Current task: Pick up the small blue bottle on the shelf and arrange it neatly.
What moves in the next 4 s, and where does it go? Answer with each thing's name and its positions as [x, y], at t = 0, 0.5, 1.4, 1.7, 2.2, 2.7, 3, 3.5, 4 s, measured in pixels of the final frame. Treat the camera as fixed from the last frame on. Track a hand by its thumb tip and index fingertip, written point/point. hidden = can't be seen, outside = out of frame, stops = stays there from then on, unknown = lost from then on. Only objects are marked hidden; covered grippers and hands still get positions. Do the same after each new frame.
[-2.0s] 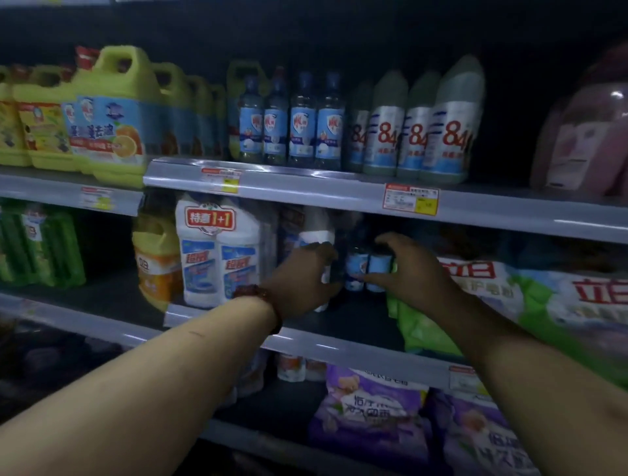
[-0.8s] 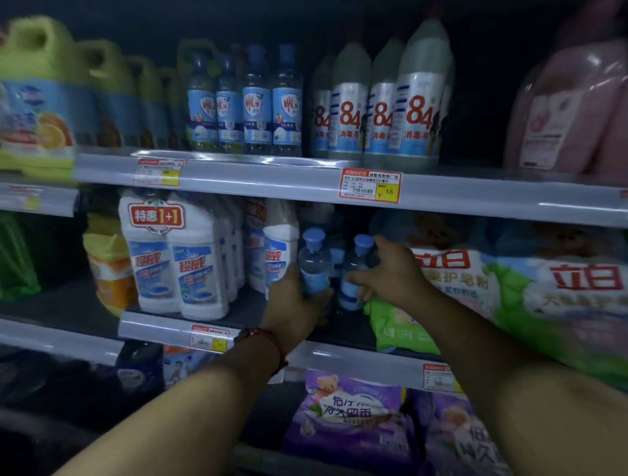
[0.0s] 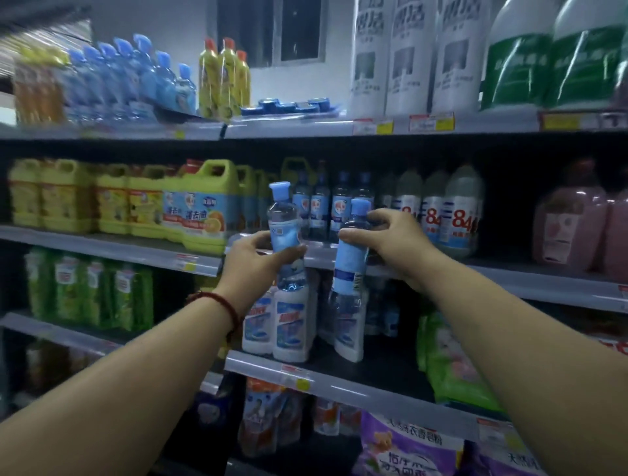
small blue bottle: [286, 236] [275, 192] [283, 200] [281, 205] stops
small blue bottle: [350, 253] [323, 200] [317, 205] [308, 204] stops
small blue bottle: [391, 316] [391, 316] [391, 316] [391, 316] [391, 316] [391, 316] [391, 316] [403, 332] [360, 293]
left hand: [304, 248]/[294, 240] [286, 192]/[276, 190] [300, 214]/[289, 201] [338, 277]/[329, 258] [401, 331]/[387, 330] [381, 304]/[391, 316] [377, 311]/[388, 315] [379, 325]/[400, 331] [355, 321]/[364, 296]
right hand: [335, 232]/[352, 217] [310, 172]/[327, 167] [313, 216]/[320, 196] [358, 268]/[355, 254] [413, 321]/[415, 303] [413, 292]/[398, 307] [412, 309]/[394, 312] [408, 345]/[408, 330] [364, 304]/[362, 289]

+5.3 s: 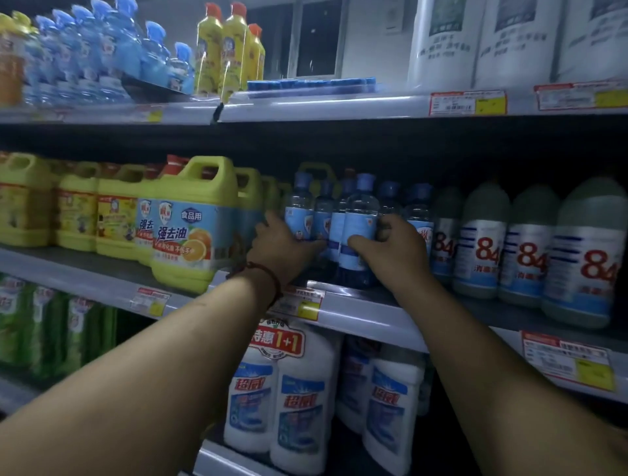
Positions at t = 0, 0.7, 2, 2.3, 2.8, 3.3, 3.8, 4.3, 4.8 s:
small blue bottle: [300, 220] [310, 222] [278, 216] [268, 213] stops
small blue bottle: [339, 231] [339, 231] [339, 231] [339, 231] [339, 231] [339, 231] [322, 222] [324, 222] [317, 222]
small blue bottle: [359, 232] [344, 229] [300, 220] [289, 217] stops
small blue bottle: hidden hidden [347, 224] [347, 224] [343, 235] [349, 207] [352, 217] [352, 217] [347, 232]
left hand: [332, 245]/[285, 227] [317, 250]/[306, 248] [321, 255]/[281, 216] [305, 253]/[268, 214] [303, 248]/[262, 214] stops
right hand: [350, 240]/[362, 226] [339, 242]/[353, 231] [331, 282]/[315, 247] [322, 278]/[311, 250] [341, 210]/[335, 204] [321, 233]/[327, 234] [303, 252]/[315, 247] [314, 255]/[329, 247] [330, 210]/[343, 204]

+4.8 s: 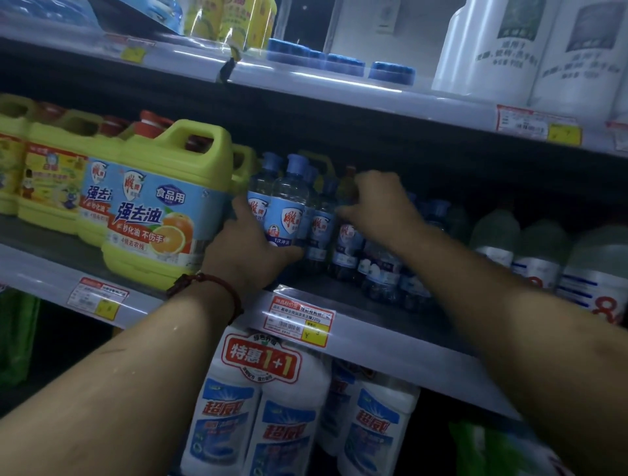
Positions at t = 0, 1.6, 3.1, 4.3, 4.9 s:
small blue bottle: [261, 200] [262, 202] hidden [308, 222] [301, 218]
small blue bottle: [322, 224] [322, 224] [350, 230] [364, 224] [364, 224]
small blue bottle: [289, 211] [289, 213] [288, 218] [329, 229] [331, 227]
left hand: [309, 253]/[258, 209] [320, 253]/[262, 204] [300, 253]/[290, 238] [300, 256]/[299, 248] [306, 251]/[292, 249]
right hand: [336, 212]/[351, 207] [357, 180]/[355, 172] [318, 254]/[351, 255] [307, 240]/[333, 246] [304, 245]/[334, 255]

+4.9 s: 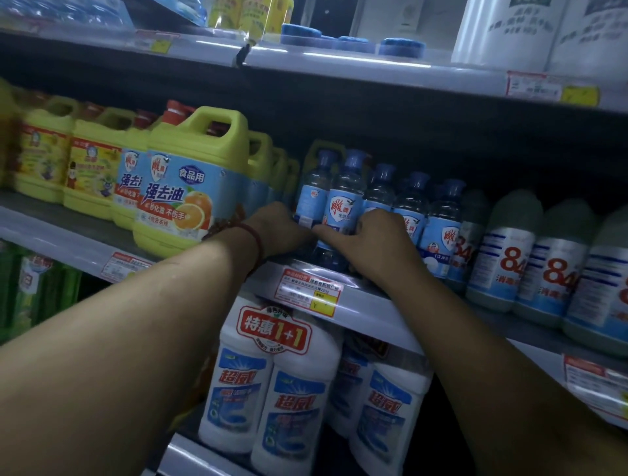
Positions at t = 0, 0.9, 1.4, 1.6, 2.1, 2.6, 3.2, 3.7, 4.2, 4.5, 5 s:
small blue bottle: [314, 201] [297, 198] [310, 199] [313, 202] [312, 202] [311, 201] [310, 205] [307, 200] [307, 200] hidden hidden
small blue bottle: [378, 206] [378, 206] [378, 206] [378, 206] [378, 206] [378, 206] [378, 206] [378, 206] [371, 218] [365, 214] [333, 210]
small blue bottle: [342, 208] [334, 211] [336, 208] [339, 210] [338, 209] [340, 208] [338, 208] [327, 208] [322, 208] [305, 203] [303, 203]
left hand: [319, 234]/[306, 233] [305, 234]/[291, 229] [311, 235]/[301, 231] [308, 234]/[305, 231] [311, 239]/[308, 232] [309, 241]/[296, 229] [307, 238]/[295, 230] [308, 232]/[314, 231] [322, 242]/[318, 235] [306, 235]/[296, 226] [308, 237]/[292, 225]
right hand: [316, 224]/[346, 236] [315, 227]/[347, 248] [321, 226]/[346, 242] [319, 226]/[348, 236] [317, 228]/[345, 235] [317, 228]/[343, 239] [320, 229]/[349, 245] [324, 231]/[334, 244] [377, 209]/[387, 231] [344, 231]/[369, 234] [319, 235]/[344, 249]

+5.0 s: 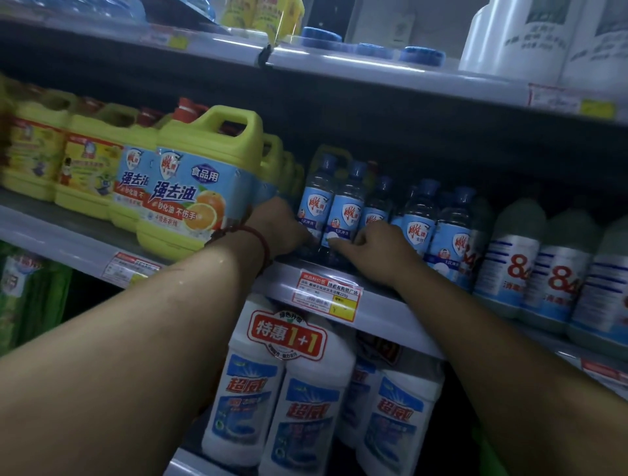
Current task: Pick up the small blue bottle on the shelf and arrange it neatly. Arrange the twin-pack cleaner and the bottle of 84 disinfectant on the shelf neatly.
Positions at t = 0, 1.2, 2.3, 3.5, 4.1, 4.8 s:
small blue bottle: [417, 228] [409, 229] [377, 222] stops
small blue bottle: [451, 241] [451, 241] [449, 243] [410, 231] stops
white twin-pack cleaner: [387, 412] [387, 412] [387, 412] [387, 412] [387, 412] [405, 392]
left hand: [318, 240]/[301, 228] [318, 218]/[311, 203] [312, 219]/[307, 209] [362, 276]/[345, 255] outside/[380, 455] outside/[402, 423]
right hand: [331, 238]/[356, 253] [384, 237]/[405, 259] [427, 259]/[439, 265] [450, 290]/[453, 257] outside/[457, 461] [413, 431]/[418, 422]

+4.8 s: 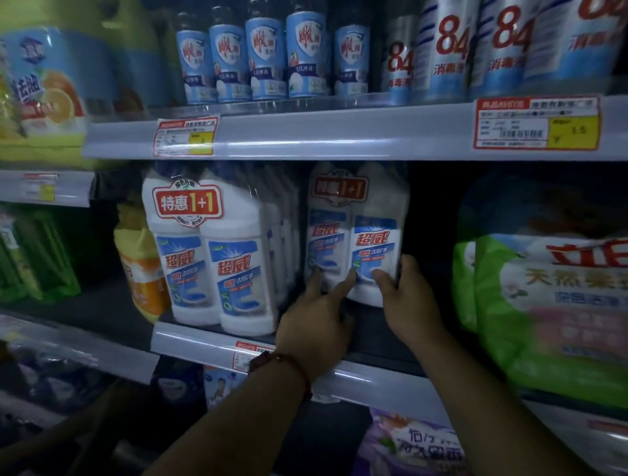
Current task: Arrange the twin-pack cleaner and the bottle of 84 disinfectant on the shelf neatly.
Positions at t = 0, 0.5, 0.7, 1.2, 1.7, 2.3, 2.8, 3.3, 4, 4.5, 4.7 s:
white twin-pack cleaner: [209, 250] [209, 250] [209, 250] [209, 250] [209, 250] [207, 253] [263, 256] [373, 253] [353, 238] stops
left hand: [347, 311]/[356, 266] [336, 286]/[331, 273] [335, 287]/[334, 272] [339, 284]/[337, 268] [338, 282]/[335, 270] [193, 284]/[166, 267] [235, 287]/[233, 266] [344, 305]/[327, 281] [319, 291]/[316, 289] [309, 285]/[306, 276] [247, 268]/[208, 250]
right hand: [375, 271]/[384, 264] [378, 269]/[388, 259] [377, 278]/[388, 263] [377, 287]/[389, 266] [375, 283]/[395, 271] [245, 292]/[274, 268] [284, 292]/[304, 268] [389, 302]/[410, 266] [368, 281]/[389, 260] [365, 279]/[390, 268] [364, 277]/[390, 266]

